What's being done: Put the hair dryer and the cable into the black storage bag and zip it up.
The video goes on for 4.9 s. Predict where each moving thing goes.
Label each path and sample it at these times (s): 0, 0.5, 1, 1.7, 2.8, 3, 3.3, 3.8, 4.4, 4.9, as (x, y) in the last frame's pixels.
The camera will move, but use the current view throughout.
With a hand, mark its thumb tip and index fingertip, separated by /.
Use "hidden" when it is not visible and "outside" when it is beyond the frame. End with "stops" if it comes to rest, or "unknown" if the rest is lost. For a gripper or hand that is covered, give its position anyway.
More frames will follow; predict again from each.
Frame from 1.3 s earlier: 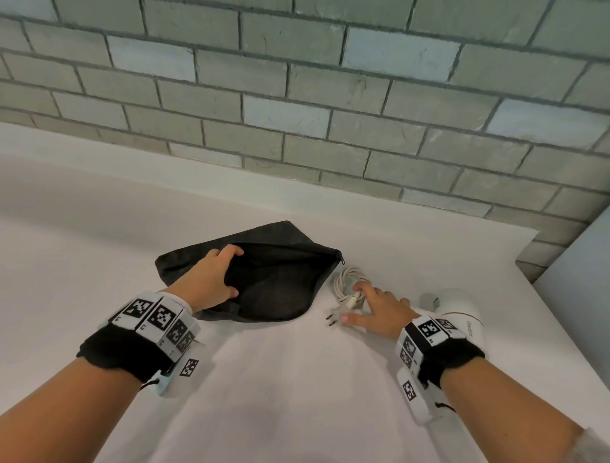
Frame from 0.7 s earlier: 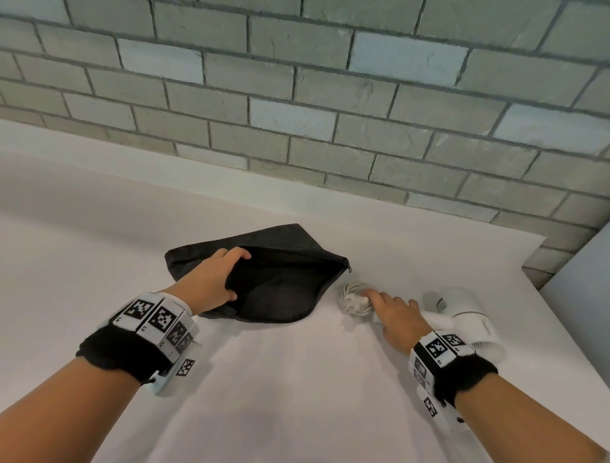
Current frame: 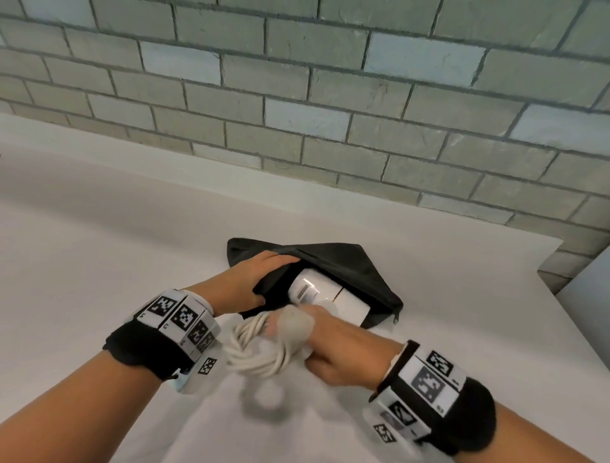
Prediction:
black zippered storage bag: (319, 265) (325, 257) (317, 250) (308, 256) (321, 275) (323, 273) (317, 274) (325, 279) (328, 281) (335, 281)
white hair dryer with coiled cable: (322, 298) (358, 284) (360, 281) (360, 274) (363, 309) (363, 309) (374, 307) hidden hidden hidden
left hand: (267, 299)/(298, 256) (259, 283)/(292, 249) (259, 274)/(265, 268) (275, 280)/(276, 264) (256, 318)/(265, 310) (313, 300)/(312, 301) (372, 321)/(371, 303) (413, 327)/(389, 323) (390, 315)/(384, 331) (346, 312)/(337, 327)
right hand: (304, 345)/(268, 323) (320, 297)/(300, 273) (316, 286)/(295, 257) (298, 301)/(279, 279) (400, 313)/(396, 289) (400, 310)/(397, 299) (398, 307)/(394, 304) (406, 318)/(396, 306) (395, 334)/(391, 316) (425, 331)/(420, 329)

